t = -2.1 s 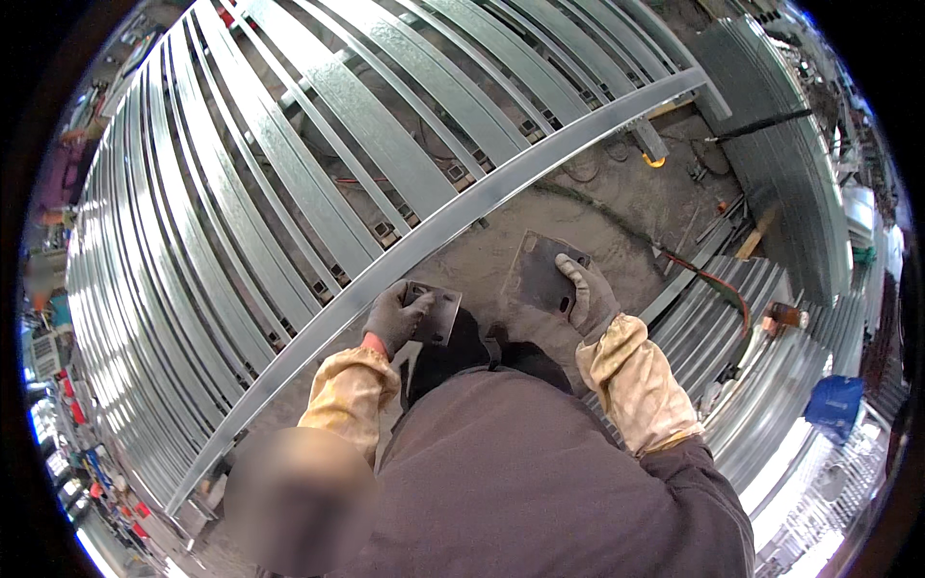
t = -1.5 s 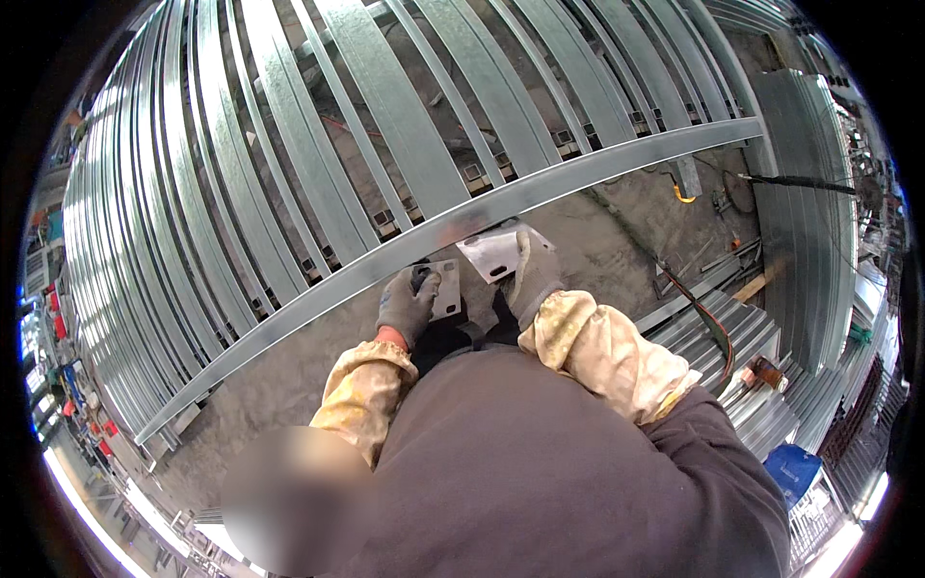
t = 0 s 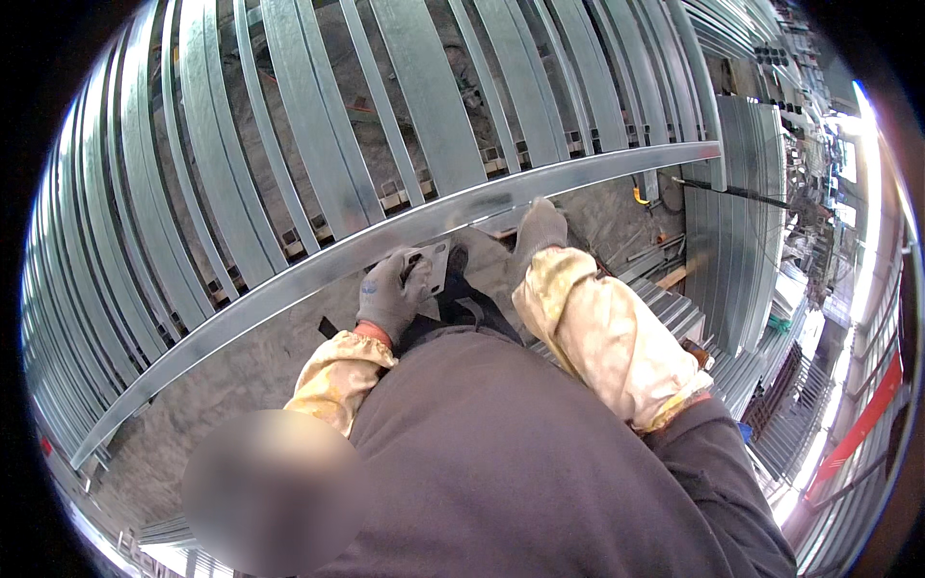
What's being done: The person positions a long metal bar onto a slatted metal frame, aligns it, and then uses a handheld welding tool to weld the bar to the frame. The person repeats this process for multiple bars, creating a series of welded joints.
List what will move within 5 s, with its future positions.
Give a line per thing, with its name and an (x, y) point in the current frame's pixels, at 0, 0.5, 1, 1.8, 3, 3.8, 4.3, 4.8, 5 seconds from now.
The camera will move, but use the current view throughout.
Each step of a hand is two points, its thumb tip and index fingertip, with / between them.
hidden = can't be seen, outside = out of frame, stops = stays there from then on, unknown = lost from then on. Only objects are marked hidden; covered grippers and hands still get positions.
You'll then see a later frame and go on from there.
square metal plate with slotted holes: (425, 270) (427, 265) (427, 269) (371, 220) (388, 228) (388, 228) (388, 228) (393, 219) (394, 212)
square metal plate with slotted holes: (506, 225) (499, 247) (497, 244) (536, 223) (506, 206) (491, 210) (477, 215) (472, 205) (469, 211)
left hand: (426, 267)/(419, 261) (429, 261)/(422, 270) (426, 264)/(419, 275) (362, 204)/(329, 198) (529, 208)/(509, 198) (487, 251)/(477, 241) (400, 274)/(380, 272) (423, 228)/(345, 218) (423, 239)/(354, 216)
right hand: (516, 210)/(512, 213) (496, 247)/(503, 236) (503, 232)/(502, 232) (555, 229)/(540, 216) (526, 210)/(503, 202) (506, 208)/(477, 207) (490, 212)/(472, 209) (484, 225)/(459, 187) (482, 224)/(457, 191)

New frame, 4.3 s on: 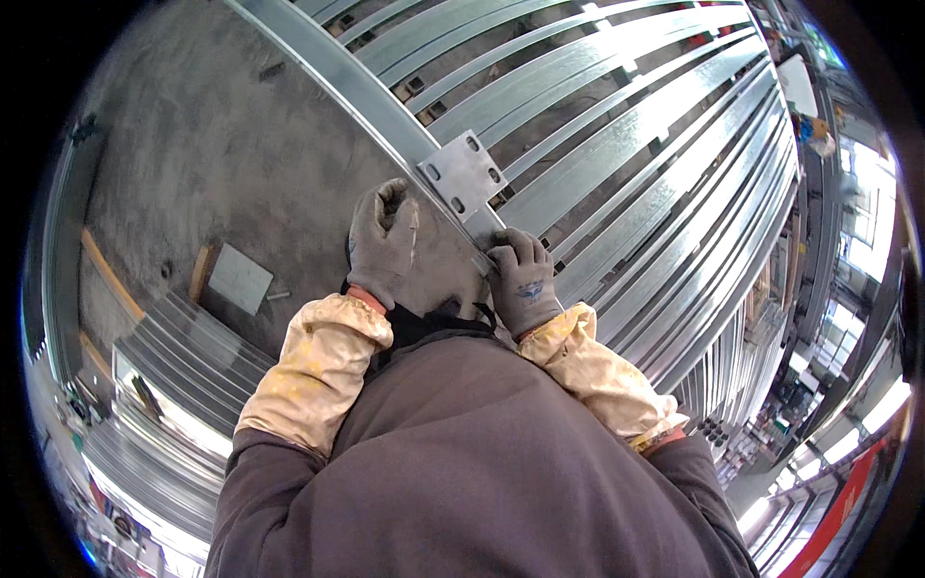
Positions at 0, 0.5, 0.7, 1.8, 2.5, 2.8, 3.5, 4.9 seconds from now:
square metal plate with slotted holes: (488, 257) (498, 248) (489, 248) (521, 271) (390, 51) outside outside hidden
left hand: (409, 206)/(400, 187) (466, 210)/(458, 133) (448, 217)/(458, 141) (405, 194)/(456, 167) (286, 129)/(303, 101) (193, 49)/(195, 41) outside outside
right hand: (495, 268)/(495, 249) (481, 268)/(512, 229) (481, 266)/(505, 229) (537, 289)/(539, 270) (394, 42)/(411, 41) outside (225, 4)/outside (203, 14)/outside

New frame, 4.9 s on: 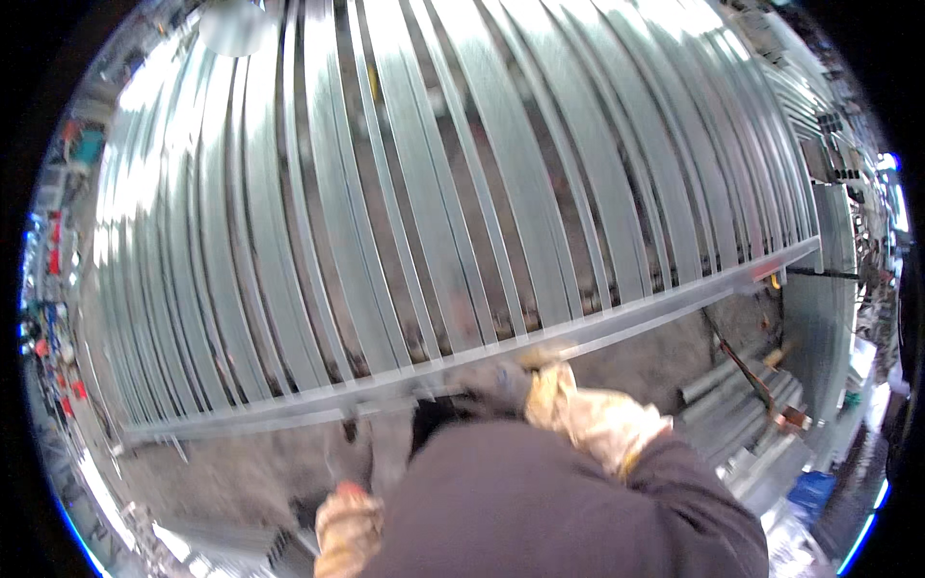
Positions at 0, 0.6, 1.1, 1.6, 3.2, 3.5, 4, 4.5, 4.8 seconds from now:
square metal plate with slotted holes: hidden (486, 389) hidden hidden (552, 436) (556, 447) (564, 440) (584, 446) (625, 415)
left hand: (365, 421)/(354, 418) (415, 394)/(412, 359) (414, 383)/(411, 348) (378, 398)/(358, 378) (477, 259)/(484, 245) (450, 271)/(470, 243) (495, 262)/(511, 241) (560, 253)/(565, 241) (583, 256)/(586, 242)
right hand: (456, 403)/(441, 380) (488, 403)/(495, 388) (558, 437)/(568, 427) (604, 459)/(611, 451) (558, 439)/(567, 431) (560, 449)/(569, 443) (568, 441)/(573, 434) (590, 448)/(594, 445) (631, 418)/(634, 414)

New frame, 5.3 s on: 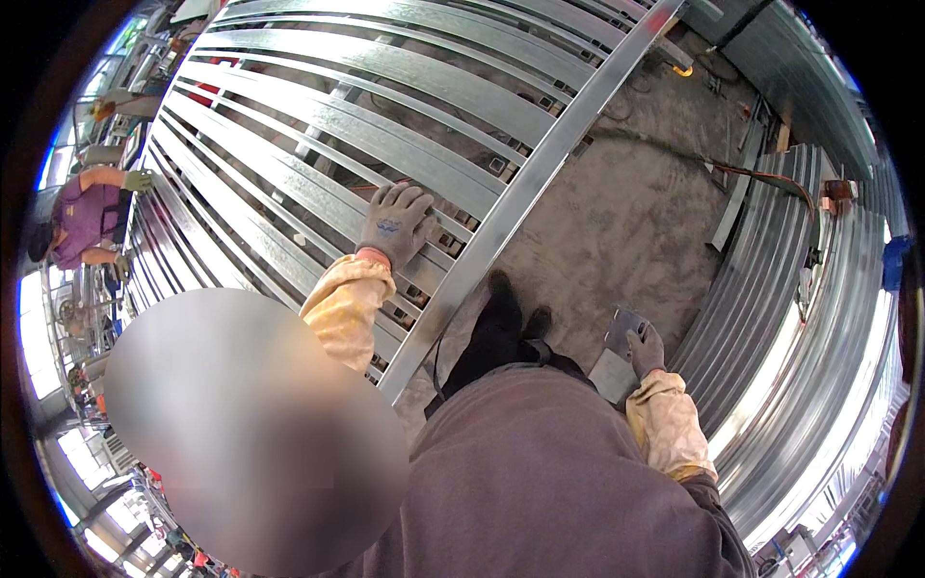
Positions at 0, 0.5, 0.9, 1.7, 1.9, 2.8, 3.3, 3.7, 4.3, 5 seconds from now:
square metal plate with slotted holes: (626, 332) (637, 322) (649, 299) (722, 219) (736, 227) (744, 100) (729, 109) (749, 150) (745, 187) (679, 122)
left hand: (426, 220)/(428, 200) (468, 146)/(468, 134) (488, 126)/(483, 115) (566, 43)/(562, 37) (566, 38)/(564, 35) (586, 23)/(583, 15) outside outside outside (682, 125)/(672, 117)
right hand: (629, 331)/(636, 324) (641, 321)/(649, 315) (654, 300)/(661, 297) (729, 220)/(729, 218) (742, 223)/(741, 224) (751, 120)/(756, 101) (739, 105)/(734, 111) (757, 152)/(752, 153) (753, 191)/(747, 193) (809, 240)/(802, 234)

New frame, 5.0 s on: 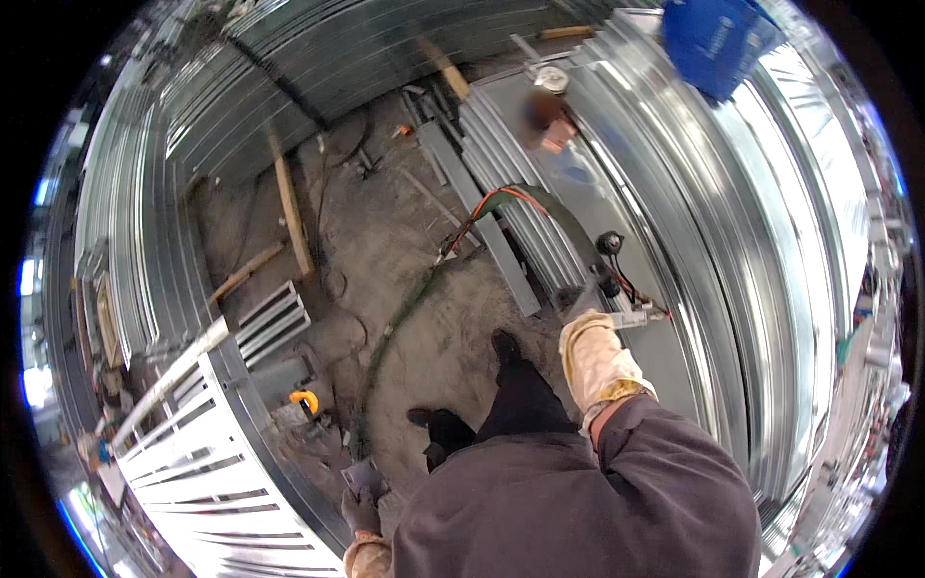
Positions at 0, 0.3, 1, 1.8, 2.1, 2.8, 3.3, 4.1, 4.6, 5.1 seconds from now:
square metal plate with slotted holes: (364, 478) (403, 531) (464, 540) hidden hidden hidden hidden hidden hidden hidden
silver handheld welding gun with hose: (622, 314) (638, 300) (708, 259) outside outside outside outside outside hidden hidden
left hand: (367, 489)/(358, 483) (405, 531)/(403, 530) (467, 546)/(463, 544) (551, 568)/(553, 564) (567, 566)/(571, 559) outside outside outside outside outside
right hand: (584, 268)/(570, 270) (605, 232)/(597, 237) (637, 238)/(634, 240) outside outside unknown

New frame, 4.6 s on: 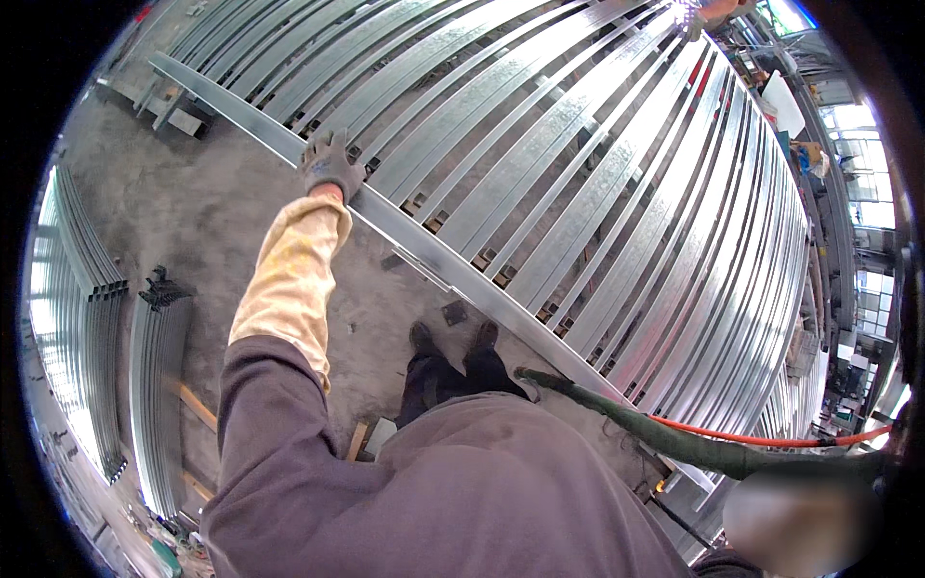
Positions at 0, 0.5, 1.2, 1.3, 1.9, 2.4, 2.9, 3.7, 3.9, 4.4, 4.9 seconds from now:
silver handheld welding gun with hose: hidden hidden (618, 212) (597, 213) (542, 203) (539, 209) (535, 215) (537, 211) (547, 201) (647, 144) (547, 205)
left hand: (355, 161)/(344, 130) (364, 168)/(350, 132) (367, 170)/(332, 158) (369, 170)/(337, 157) (370, 169)/(341, 158) (372, 169)/(343, 159) (370, 170)/(342, 160) (373, 169)/(346, 159) (373, 169)/(345, 159) (419, 231)/(398, 215) (514, 296)/(492, 259)
right hand: (867, 449)/(865, 421) (877, 438)/(876, 416) (635, 234)/(616, 229) (611, 233)/(591, 229) (554, 224)/(543, 227) (551, 232)/(536, 228) (547, 241)/(528, 232) (550, 235)/(538, 233) (561, 225)/(548, 223) (662, 154)/(636, 160) (554, 221)/(541, 219)

